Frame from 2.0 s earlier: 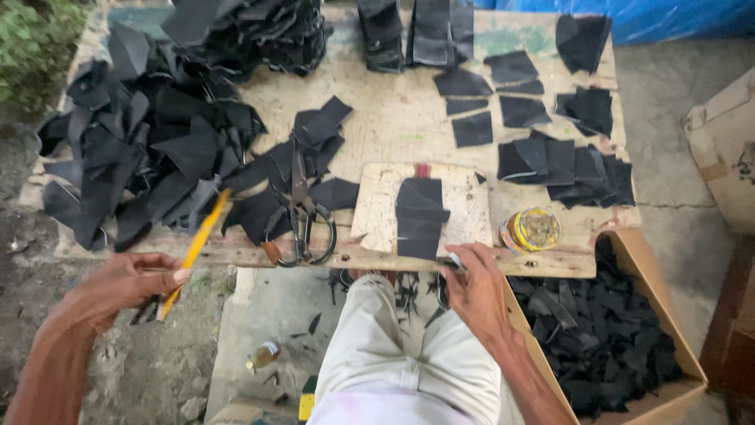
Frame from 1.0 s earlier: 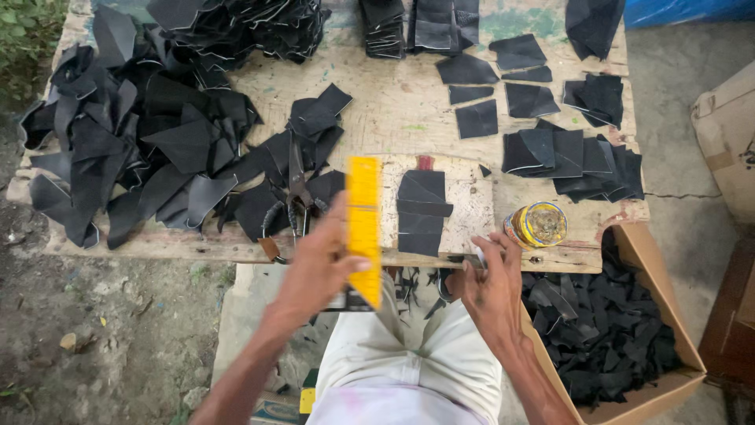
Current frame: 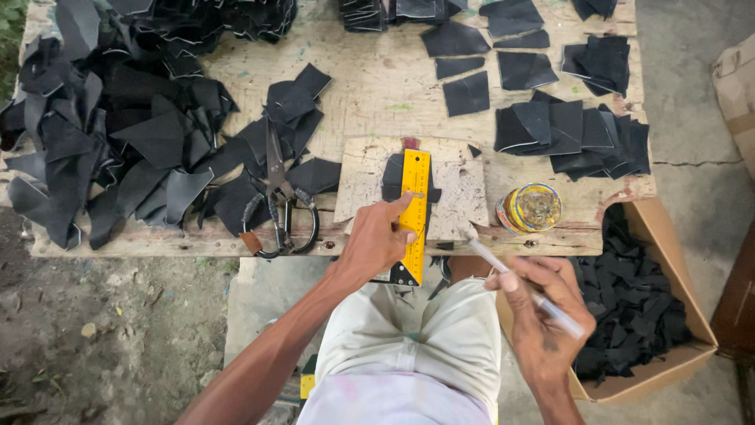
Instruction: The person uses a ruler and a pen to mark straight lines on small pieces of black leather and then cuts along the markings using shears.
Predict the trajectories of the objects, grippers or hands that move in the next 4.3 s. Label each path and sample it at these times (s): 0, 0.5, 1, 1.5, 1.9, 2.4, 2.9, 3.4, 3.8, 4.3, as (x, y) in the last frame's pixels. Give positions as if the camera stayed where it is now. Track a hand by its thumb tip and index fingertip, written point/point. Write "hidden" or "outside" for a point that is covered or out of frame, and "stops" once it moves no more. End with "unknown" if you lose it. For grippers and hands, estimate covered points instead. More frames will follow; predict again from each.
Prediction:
white ballpoint pen: (523, 284) (497, 261) (466, 214) (467, 203) stops
right hand: (507, 279)/(510, 261) (490, 262)/(485, 234) (456, 202)/(455, 191) (457, 193)/(455, 181) stops

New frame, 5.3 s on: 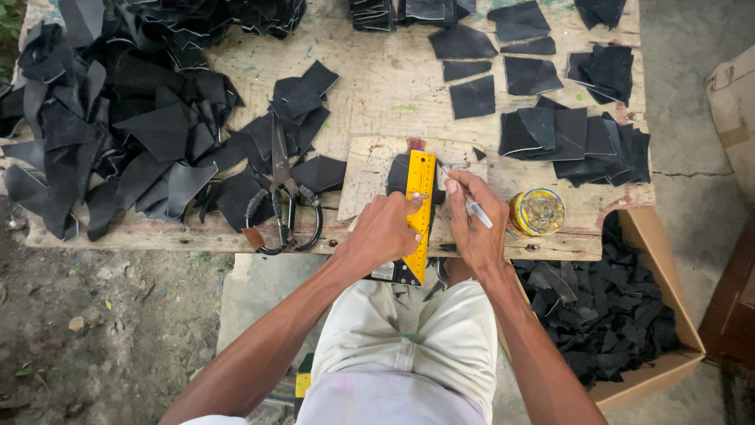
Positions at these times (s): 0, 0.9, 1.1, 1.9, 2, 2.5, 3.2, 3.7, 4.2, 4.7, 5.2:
white ballpoint pen: (467, 198) (469, 200) (469, 200) (469, 201) (472, 220) (472, 228) (472, 231) (471, 233) (471, 237) (471, 251) (473, 272)
right hand: (454, 185)/(454, 173) (456, 187)/(455, 176) (457, 187)/(455, 175) (455, 186)/(454, 176) (456, 199)/(455, 189) (457, 214)/(454, 205) (457, 215)/(454, 205) (456, 217)/(454, 209) (457, 222)/(454, 214) (456, 235)/(454, 226) (454, 256)/(452, 249)

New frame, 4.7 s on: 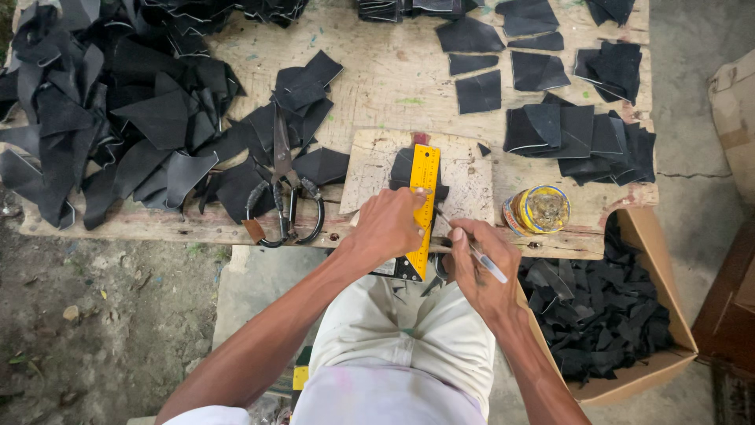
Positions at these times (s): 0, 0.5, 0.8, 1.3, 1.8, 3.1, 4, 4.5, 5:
yellow try square ruler with black handle: (422, 214) (421, 214) (422, 213) (423, 212) (347, 185) (327, 249) (319, 238) (325, 239) (392, 193)
white ballpoint pen: (473, 248) (474, 269) (477, 274) (478, 241) (510, 276) (402, 146) (482, 203) (459, 223) (439, 242)
black leather patchwork piece: (401, 175) (401, 175) (401, 175) (401, 175) (401, 175) (403, 195) (408, 186) (402, 181) (418, 180)
left hand: (416, 231)/(418, 209) (418, 232)/(417, 211) (418, 233)/(416, 214) (417, 232)/(416, 214) (343, 208)/(345, 159) (330, 272)/(324, 226) (323, 262)/(315, 216) (327, 265)/(321, 219) (383, 210)/(390, 176)
right hand: (459, 232)/(457, 223) (456, 253)/(454, 246) (457, 257)/(453, 256) (463, 227)/(460, 218) (493, 261)/(485, 282) (412, 187)/(398, 142) (457, 197)/(461, 199) (430, 221)/(431, 216) (424, 238)/(419, 221)

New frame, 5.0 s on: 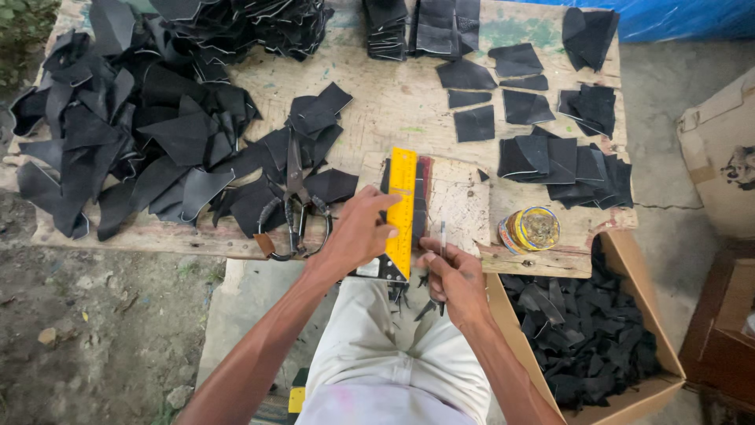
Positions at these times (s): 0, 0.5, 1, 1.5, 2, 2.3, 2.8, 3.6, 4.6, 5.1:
white ballpoint pen: (442, 262) (446, 262) (446, 264) (447, 265) (448, 265) (491, 279) (502, 280) (461, 196) (458, 193) (459, 206)
right hand: (429, 258)/(423, 243) (432, 261)/(426, 245) (433, 261)/(426, 245) (433, 261)/(427, 245) (435, 261)/(428, 246) (483, 264)/(453, 267) (492, 260)/(465, 259) (448, 187)/(444, 176) (443, 179)/(438, 170) (442, 190)/(436, 183)

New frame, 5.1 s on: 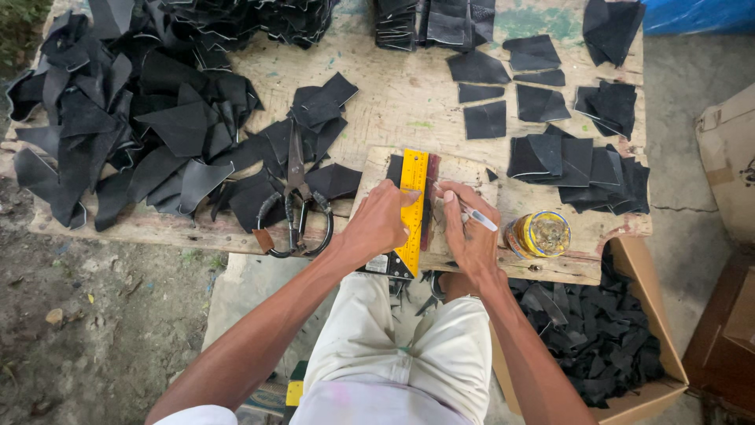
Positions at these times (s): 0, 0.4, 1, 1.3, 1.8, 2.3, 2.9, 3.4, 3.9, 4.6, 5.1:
yellow try square ruler with black handle: (412, 215) (413, 214) (413, 213) (413, 214) (411, 213) (412, 213) (412, 213) (410, 214) (412, 214) (293, 181) (233, 151)
white ballpoint pen: (466, 209) (465, 208) (470, 225) (470, 225) (472, 235) (476, 240) (471, 241) (463, 253) (491, 260) (469, 207) (460, 207)
left hand: (400, 229)/(414, 194) (401, 230)/(414, 193) (401, 230)/(414, 194) (400, 228)/(414, 194) (400, 229)/(413, 193) (401, 228)/(413, 193) (401, 226)/(414, 193) (395, 231)/(414, 199) (397, 231)/(415, 196) (287, 190)/(289, 159) (226, 153)/(234, 140)
right hand: (448, 192)/(442, 184) (450, 194)/(444, 185) (452, 207)/(444, 203) (452, 208)/(445, 202) (452, 216)/(446, 211) (455, 224)/(448, 217) (452, 224)/(445, 218) (446, 233)/(440, 229) (463, 240)/(449, 243) (462, 229)/(477, 228) (383, 248)/(376, 232)

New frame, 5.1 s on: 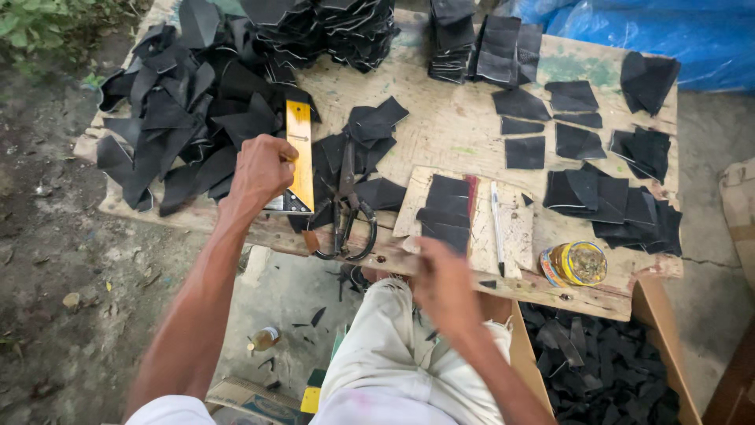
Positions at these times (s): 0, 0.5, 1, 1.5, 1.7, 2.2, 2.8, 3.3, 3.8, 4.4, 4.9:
black leather patchwork piece: (446, 214) (446, 214) (446, 214) (451, 224) (456, 223) (483, 257) (469, 223) (482, 223) (490, 230) stops
large black-handled metal shears: (347, 196) (340, 192) (509, 330) (510, 331) (518, 332) (545, 290) (533, 326) (495, 339) (502, 334) (497, 336) (494, 336)
left hand: (286, 162)/(293, 151) (277, 167)/(278, 160) (443, 217)/(424, 197) (444, 230)/(424, 192) (447, 224)/(435, 196) (475, 257)/(476, 221) (473, 246)/(477, 210) (490, 247)/(489, 211) (496, 254)/(495, 220) stops
right hand: (420, 262)/(414, 247) (330, 231)/(357, 209) (458, 402)/(461, 360) (467, 384)/(476, 353) (486, 354)/(477, 342) (492, 294)/(498, 288) (479, 339)/(489, 339) (468, 348)/(462, 351) (470, 345)/(472, 349) (466, 347)/(469, 353) (465, 348)/(470, 356)

